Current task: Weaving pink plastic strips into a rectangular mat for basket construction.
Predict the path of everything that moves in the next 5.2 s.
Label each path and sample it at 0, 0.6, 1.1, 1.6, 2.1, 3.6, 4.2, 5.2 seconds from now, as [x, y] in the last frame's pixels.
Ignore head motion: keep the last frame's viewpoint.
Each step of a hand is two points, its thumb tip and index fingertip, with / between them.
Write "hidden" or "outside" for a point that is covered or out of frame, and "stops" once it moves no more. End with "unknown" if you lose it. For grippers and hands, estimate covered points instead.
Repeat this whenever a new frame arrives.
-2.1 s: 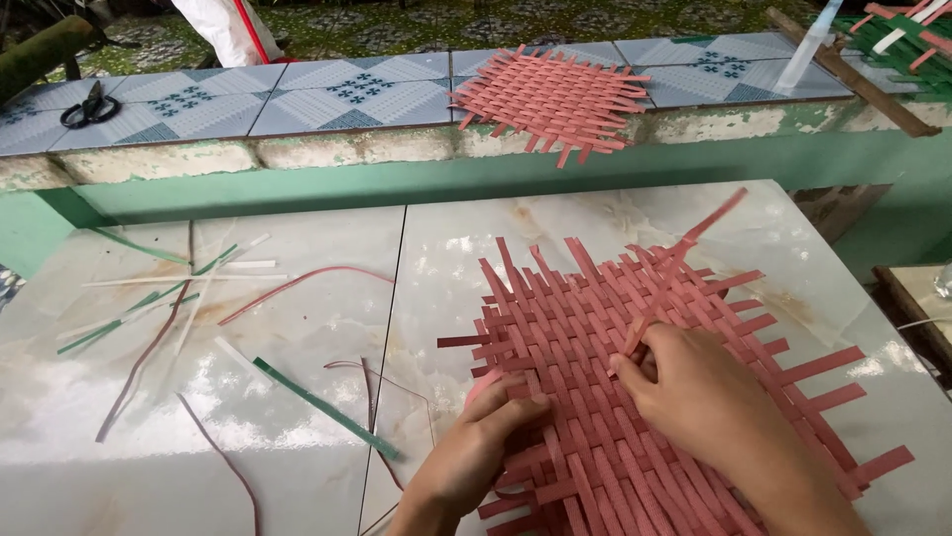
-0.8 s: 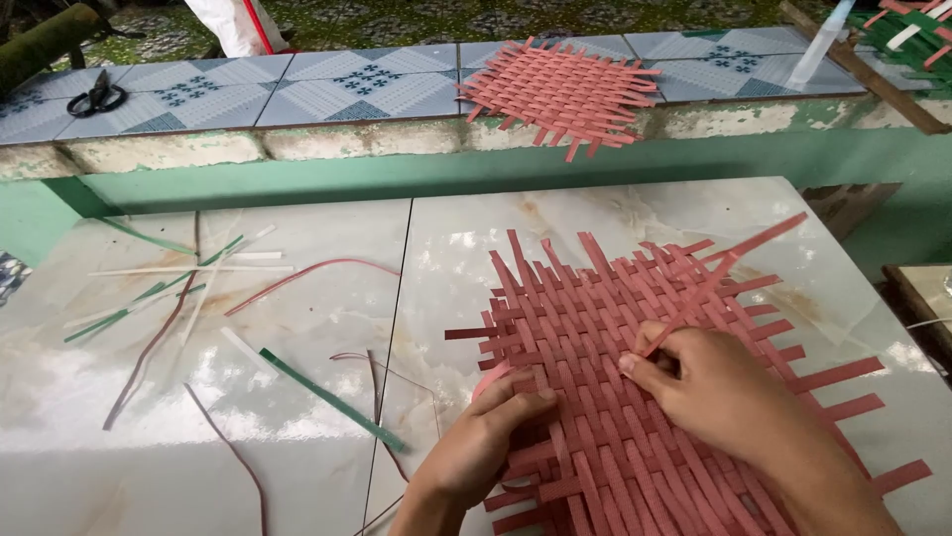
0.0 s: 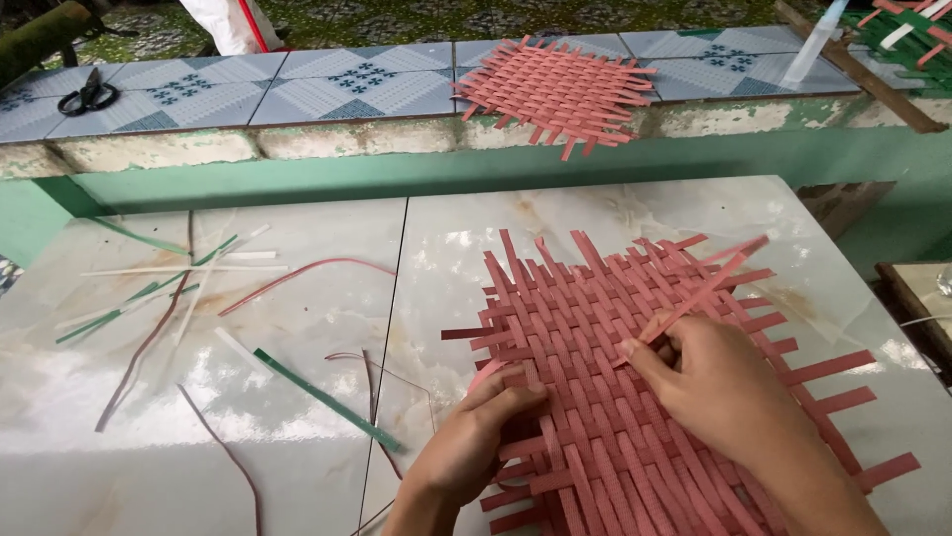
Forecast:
long pink plastic strip: [711, 283] [711, 285] [739, 307] [759, 301] [774, 295] [741, 240] [702, 235] [685, 255]
left hand: [541, 388]/[544, 382] [536, 389]/[543, 379] [509, 386]/[526, 368] [502, 382]/[502, 364] [479, 390]/[493, 379] [628, 310]/[622, 345] [634, 319]/[630, 350] [722, 440]/[740, 433]
right hand: [626, 345]/[657, 381] [616, 346]/[636, 376] [729, 357]/[747, 348] [735, 259]/[711, 251] [743, 226]/[715, 225] [705, 318]/[701, 327] [652, 303]/[648, 308] [653, 298]/[646, 296]

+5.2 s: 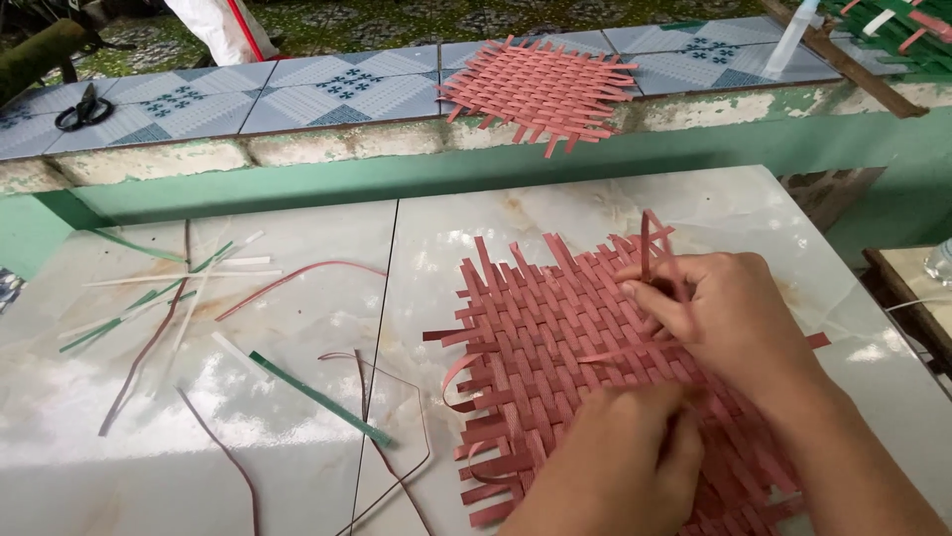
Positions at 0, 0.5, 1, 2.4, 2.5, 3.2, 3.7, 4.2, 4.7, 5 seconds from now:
large pink woven mat: [617, 375] [617, 375] [617, 375] [655, 380] [651, 380] [648, 398] stops
long pink plastic strip: [657, 246] [675, 217] [682, 216] [600, 253] [598, 254] [573, 259] [581, 263] [577, 261] [568, 260] [568, 260]
left hand: [687, 422]/[708, 415] [644, 334]/[610, 260] [636, 317]/[656, 301] [644, 311]/[644, 326] [639, 311]/[635, 326] [601, 321]/[600, 354] [609, 329]/[602, 361] [607, 324]/[604, 354] [607, 318]/[605, 340] [623, 320]/[615, 337]
right hand: [627, 289]/[623, 287] [638, 290]/[633, 292] [642, 299]/[634, 300] [684, 293]/[710, 325] [684, 297]/[713, 326] [682, 303]/[705, 338] [685, 302]/[701, 325] [684, 302]/[699, 321] [685, 298]/[708, 322] [689, 299]/[709, 319]

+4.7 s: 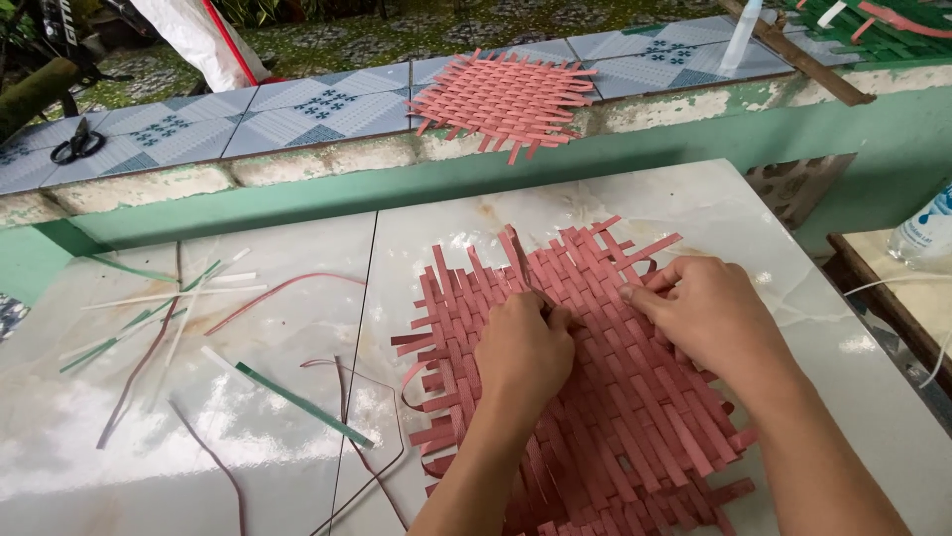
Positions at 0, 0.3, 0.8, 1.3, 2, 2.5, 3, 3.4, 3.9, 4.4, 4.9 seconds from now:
long pink plastic strip: [518, 259] [517, 259] [533, 269] [533, 272] [536, 264] [545, 249] [536, 247] stops
left hand: [556, 311]/[557, 332] [569, 313]/[565, 329] [573, 322]/[572, 339] [577, 315]/[568, 332] [577, 323]/[576, 340] [574, 314]/[566, 326] [579, 321]/[572, 327] [577, 326]/[568, 346] [565, 330]/[565, 350] [570, 316]/[558, 352] [570, 317]/[565, 346]

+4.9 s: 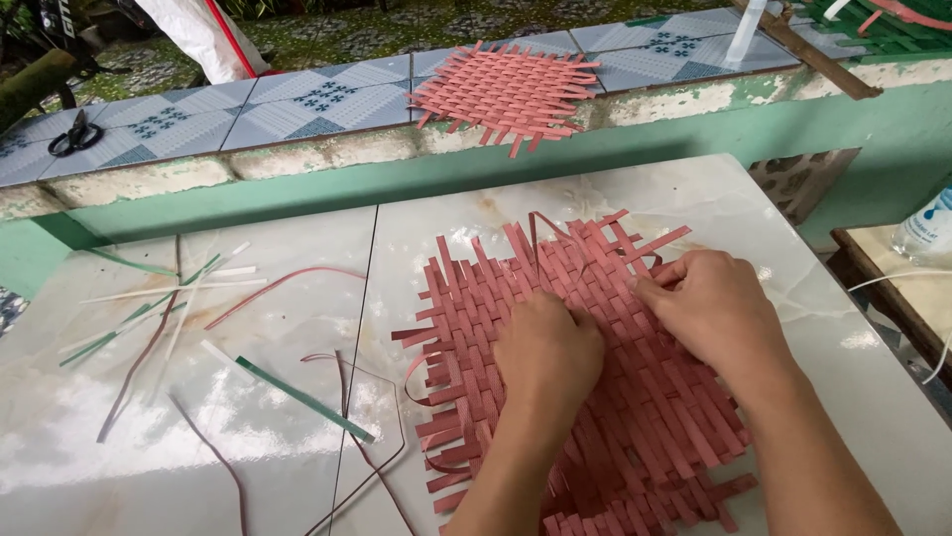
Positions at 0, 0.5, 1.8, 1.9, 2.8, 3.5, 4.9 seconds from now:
large pink woven mat: [598, 383] [600, 383] [575, 365] [575, 365] [575, 365] [575, 365] [571, 380]
long pink plastic strip: [538, 238] [538, 235] [524, 224] [519, 227] [576, 250] [584, 257] [563, 274]
left hand: [573, 312]/[568, 341] [569, 316]/[567, 343] [534, 254]/[535, 242] [527, 255]/[536, 248] [555, 303]/[559, 288] [539, 289]/[542, 282] [498, 278]/[500, 266]
right hand: [636, 283]/[655, 299] [637, 284]/[651, 301] [647, 269]/[661, 269] [611, 288]/[618, 259] [568, 265]/[562, 279] [568, 275]/[563, 283] [539, 314]/[557, 330]

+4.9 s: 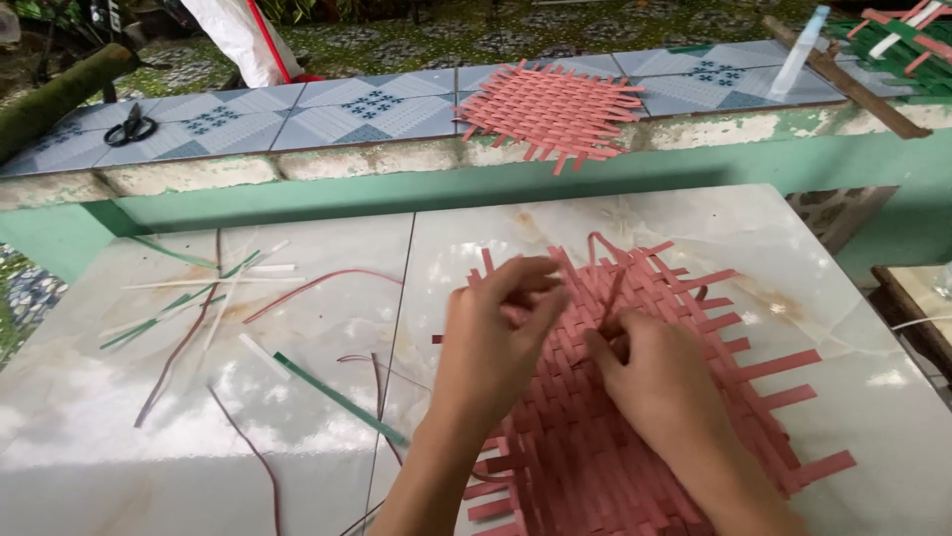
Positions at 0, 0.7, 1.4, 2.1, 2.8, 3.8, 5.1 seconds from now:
long pink plastic strip: [613, 295] [633, 318] [632, 324] [617, 333] [636, 333] [619, 328] [610, 283]
left hand: [558, 295]/[558, 283] [502, 362]/[475, 349] [509, 372]/[479, 355] [516, 377]/[487, 355] [514, 379]/[486, 357] [506, 375]/[479, 352] [512, 375]/[489, 352]
right hand: [587, 333]/[602, 350] [595, 343]/[625, 389] [592, 352]/[622, 399] [585, 361]/[617, 393] [598, 357]/[631, 397] [622, 350]/[637, 370] [645, 262]/[617, 243]

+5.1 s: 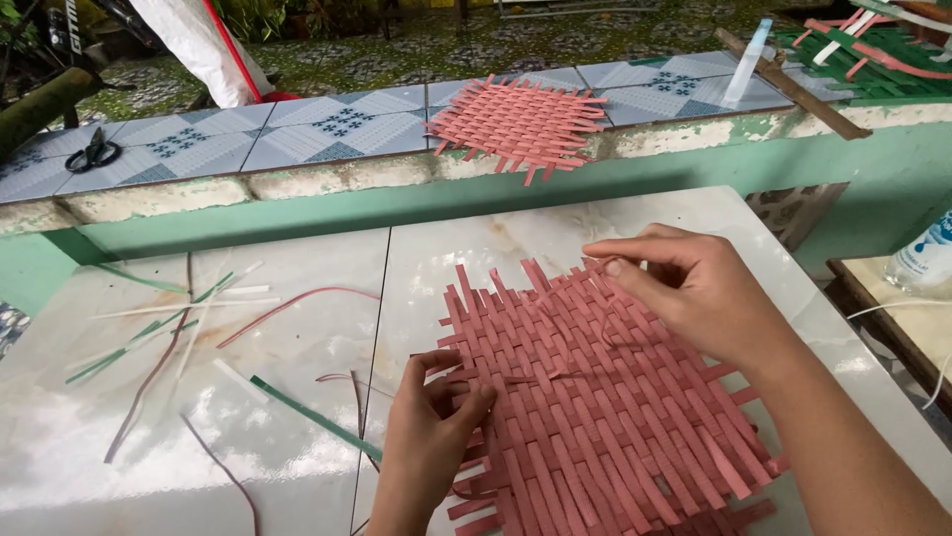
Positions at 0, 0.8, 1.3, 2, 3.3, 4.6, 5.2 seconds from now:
long pink plastic strip: [580, 290] [588, 297] [599, 278] [586, 298] [591, 308] stops
left hand: [490, 385]/[467, 364] [494, 384]/[449, 341] [571, 338]/[562, 346] [573, 317]/[568, 294] [588, 335]/[579, 322] stops
right hand: [612, 269]/[585, 251] [588, 332]/[575, 327] [607, 329]/[604, 340] [611, 332]/[591, 332] [602, 333]/[594, 333] stops

